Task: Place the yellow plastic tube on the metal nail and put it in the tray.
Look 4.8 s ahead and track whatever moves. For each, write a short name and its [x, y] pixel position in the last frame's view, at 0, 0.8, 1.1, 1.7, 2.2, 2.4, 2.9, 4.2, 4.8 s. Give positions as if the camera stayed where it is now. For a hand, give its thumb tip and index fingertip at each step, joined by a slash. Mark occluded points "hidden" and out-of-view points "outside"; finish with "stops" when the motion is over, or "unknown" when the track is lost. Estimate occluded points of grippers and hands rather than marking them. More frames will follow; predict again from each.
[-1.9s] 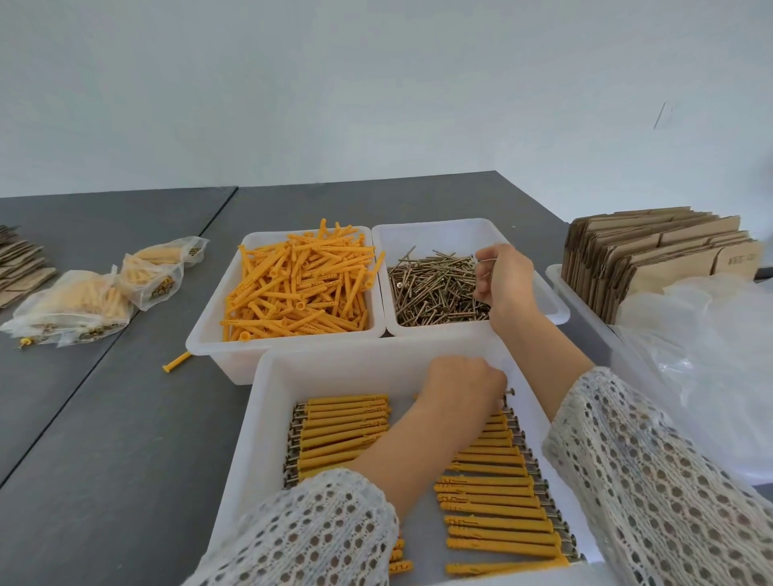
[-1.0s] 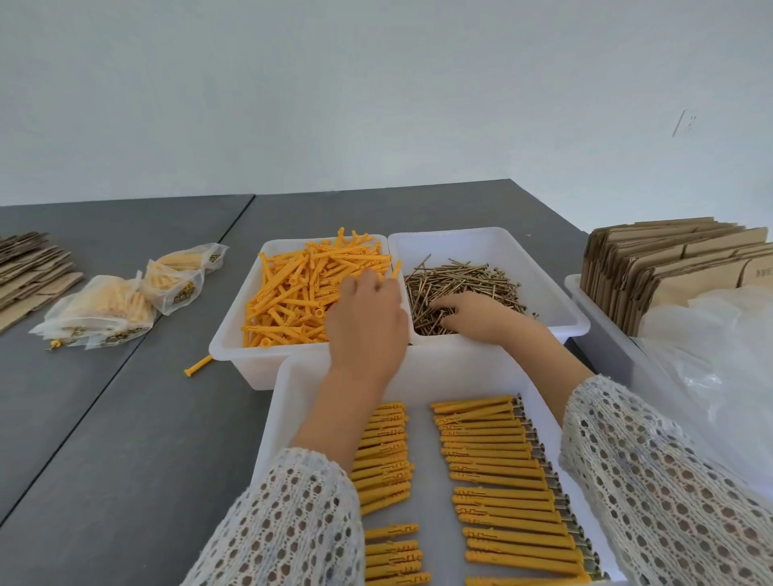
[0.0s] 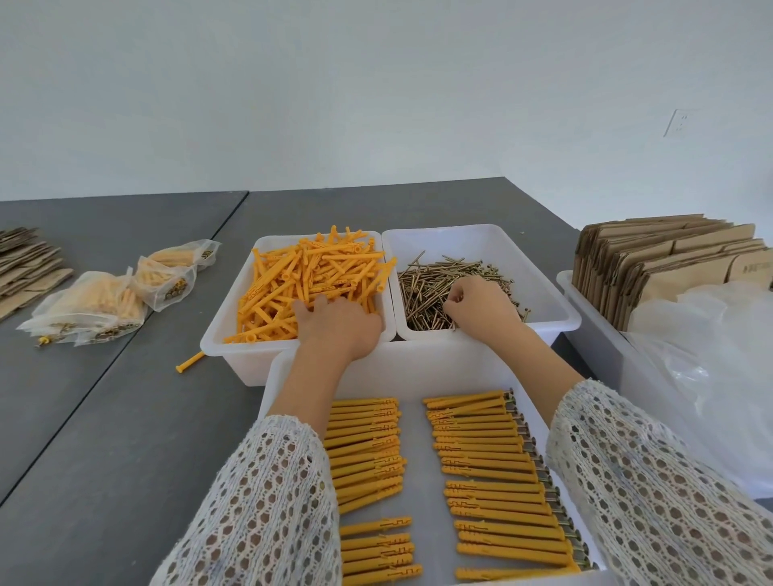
yellow plastic tube: hidden hidden hidden [415, 286] [417, 288] [444, 278] [507, 409] [464, 397] [464, 397]
metal nail: hidden [478, 274] [486, 265] [477, 257] [446, 271] [464, 255] [523, 406] hidden hidden
left hand: [366, 306]/[353, 333] [366, 298]/[369, 323] [359, 283]/[367, 277] [396, 294]/[414, 276] [402, 295]/[415, 283] [434, 293]/[442, 289] [474, 405]/[480, 404] [432, 320]/[420, 316] [412, 309]/[417, 308]
right hand: [458, 304]/[454, 312] [468, 283]/[466, 273] [484, 270]/[487, 260] [504, 240]/[508, 242] [467, 232]/[458, 252] [519, 239]/[488, 251] [519, 257]/[499, 262] [492, 275]/[477, 275] [452, 311]/[457, 311]

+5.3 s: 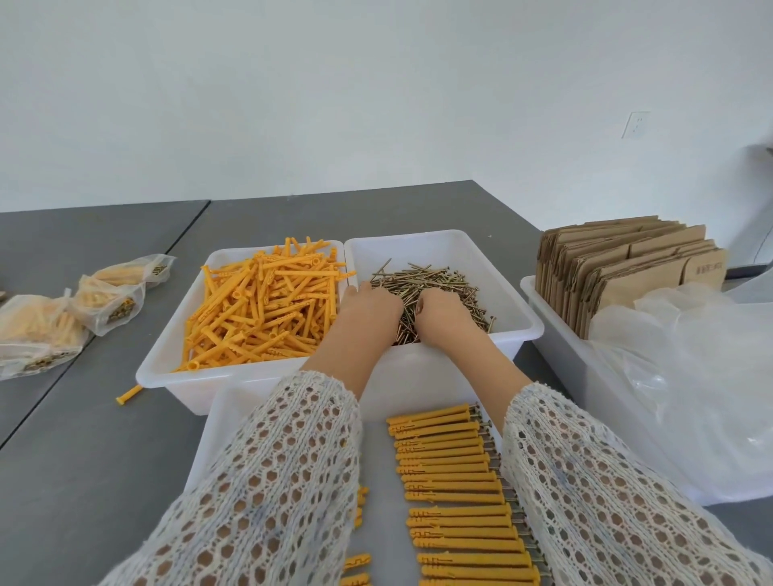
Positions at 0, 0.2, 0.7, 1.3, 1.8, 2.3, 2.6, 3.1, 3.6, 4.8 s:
yellow plastic tube: hidden [390, 335] [397, 311] [387, 304] [387, 299] [456, 392] hidden hidden hidden hidden
metal nail: hidden hidden [432, 276] [426, 283] [407, 283] [472, 379] hidden hidden hidden hidden
left hand: [375, 320]/[385, 318] [378, 322]/[393, 319] [393, 307]/[386, 312] [380, 302]/[376, 310] [382, 298]/[377, 306] [453, 381]/[441, 388] [454, 420]/[457, 425] [470, 412]/[451, 409] [353, 307]/[351, 318] [338, 313]/[333, 330]
right hand: [428, 314]/[422, 316] [429, 293]/[423, 306] [455, 262]/[449, 259] [460, 268]/[460, 269] [442, 250]/[424, 270] [476, 271]/[456, 272] [460, 278]/[449, 273] [433, 287]/[418, 289] [415, 326]/[421, 327] [429, 292]/[421, 300]

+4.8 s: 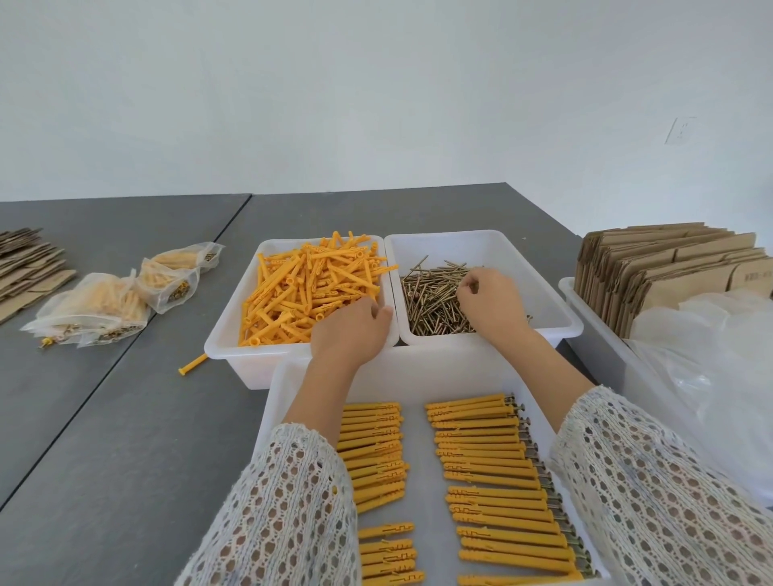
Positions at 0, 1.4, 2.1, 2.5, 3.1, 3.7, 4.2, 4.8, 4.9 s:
yellow plastic tube: hidden [405, 295] [433, 303] [469, 353] [518, 419] hidden hidden hidden hidden
metal nail: hidden [434, 269] [419, 243] [515, 379] [529, 422] hidden hidden hidden hidden
left hand: [383, 302]/[376, 318] [413, 298]/[401, 303] [427, 254]/[443, 274] [511, 386]/[483, 391] [532, 417]/[510, 399] [389, 308]/[380, 301] [382, 309]/[358, 330] [344, 303]/[362, 284] [343, 298]/[359, 274]
right hand: [469, 287]/[461, 295] [452, 240]/[441, 258] [511, 244]/[479, 260] [527, 266]/[500, 273] [501, 270]/[482, 284] [455, 320]/[462, 324] [457, 315]/[457, 317] [463, 274]/[457, 278] [467, 271]/[461, 275]

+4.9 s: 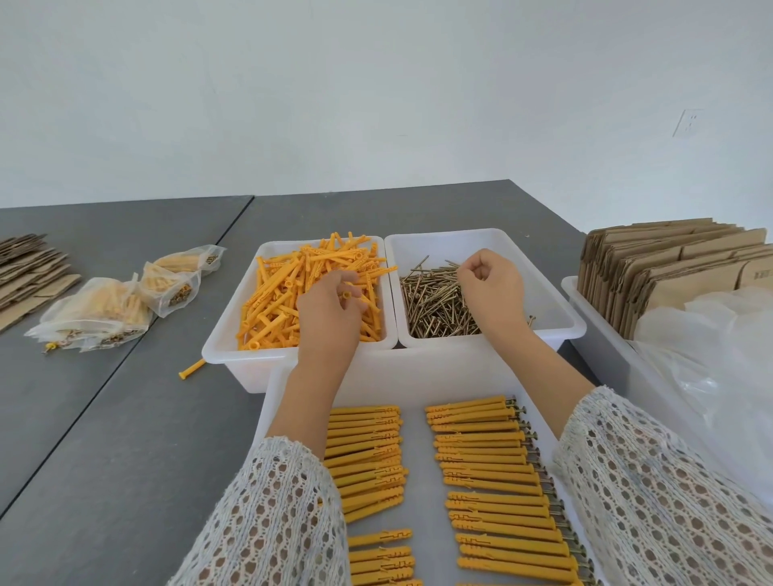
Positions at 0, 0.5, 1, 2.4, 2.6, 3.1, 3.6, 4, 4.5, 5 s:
yellow plastic tube: [348, 294] [383, 291] [388, 296] hidden hidden hidden hidden [473, 457] stops
metal nail: [454, 265] [449, 259] [413, 276] [535, 435] hidden hidden hidden [525, 459] stops
left hand: [341, 300]/[356, 276] [385, 291]/[386, 256] [397, 297]/[392, 262] [537, 440]/[530, 420] [528, 447]/[524, 407] [505, 441]/[493, 433] [509, 430]/[501, 423] [465, 304]/[459, 325] [355, 316]/[344, 310] [345, 314]/[335, 318]
right hand: [467, 272]/[460, 276] [467, 255]/[457, 253] [439, 263]/[431, 264] [488, 279]/[475, 276] [488, 281]/[473, 278] [487, 279]/[470, 279] [486, 280]/[469, 281] [481, 286]/[471, 295] [447, 320]/[461, 323] [441, 319]/[455, 316]

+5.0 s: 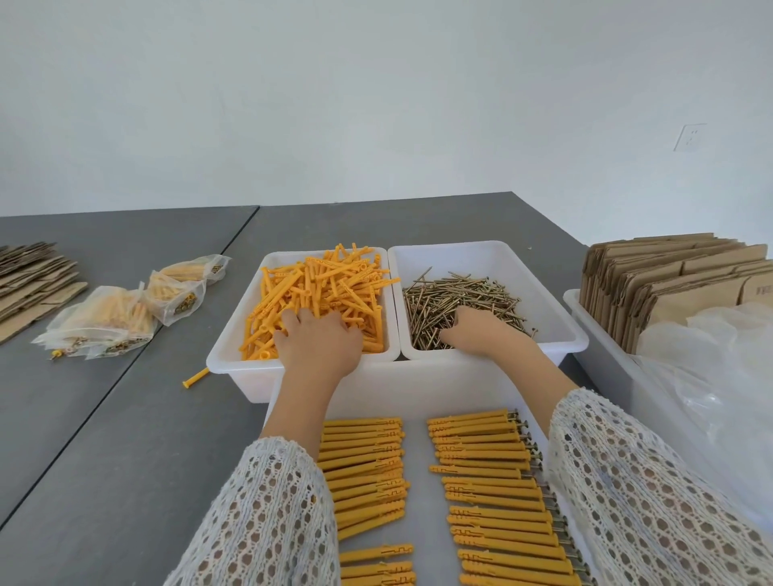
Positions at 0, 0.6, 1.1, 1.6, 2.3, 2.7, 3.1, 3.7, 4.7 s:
yellow plastic tube: hidden hidden [371, 271] [403, 279] [405, 284] [387, 308] [392, 311] [395, 312] [409, 314]
metal nail: hidden hidden [469, 280] [475, 281] [465, 279] [481, 284] [467, 290] [464, 294] [428, 307]
left hand: [348, 325]/[338, 328] [349, 308]/[339, 277] [366, 269]/[376, 291] [404, 288]/[396, 279] [405, 293]/[407, 288] [370, 310]/[380, 305] [380, 312]/[386, 309] [381, 313]/[387, 310] [397, 316]/[402, 315]
right hand: [443, 331]/[458, 328] [471, 303]/[469, 306] [475, 287]/[472, 272] [471, 295]/[489, 274] [489, 278]/[506, 251] [496, 285]/[516, 264] [479, 299]/[498, 280] [484, 295]/[504, 276] [436, 302]/[444, 276]

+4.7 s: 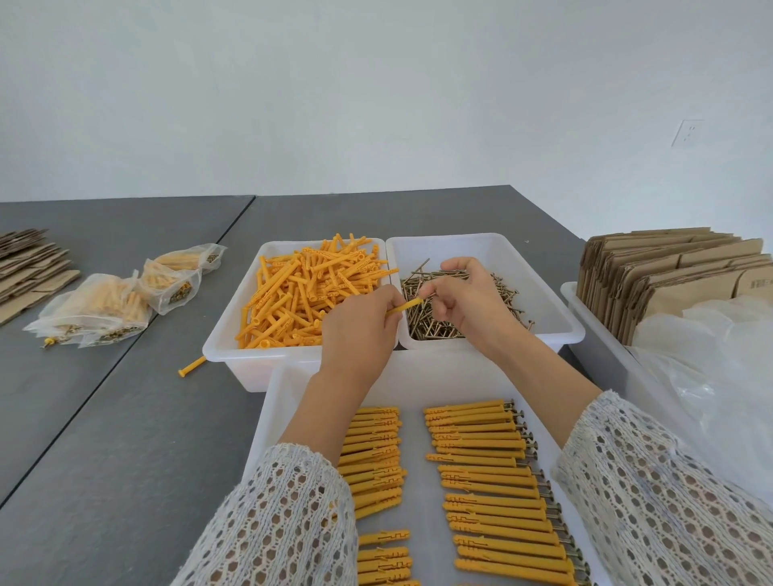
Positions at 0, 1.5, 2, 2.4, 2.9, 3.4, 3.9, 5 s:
yellow plastic tube: hidden hidden hidden hidden [365, 300] [396, 280] [408, 291] [464, 427]
metal nail: hidden hidden hidden hidden [482, 277] [462, 235] [420, 272] [510, 397]
left hand: [396, 306]/[401, 305] [522, 388]/[493, 388] [378, 313]/[371, 344] [370, 311]/[362, 336] [371, 285]/[376, 280] [402, 270]/[388, 297] [407, 287]/[393, 312] [503, 409]/[498, 418]
right hand: [434, 293]/[442, 267] [481, 279]/[472, 284] [451, 332]/[450, 332] [442, 315]/[469, 326] [475, 273]/[466, 292] [463, 243]/[450, 267] [462, 274]/[426, 256] [513, 281]/[506, 276]

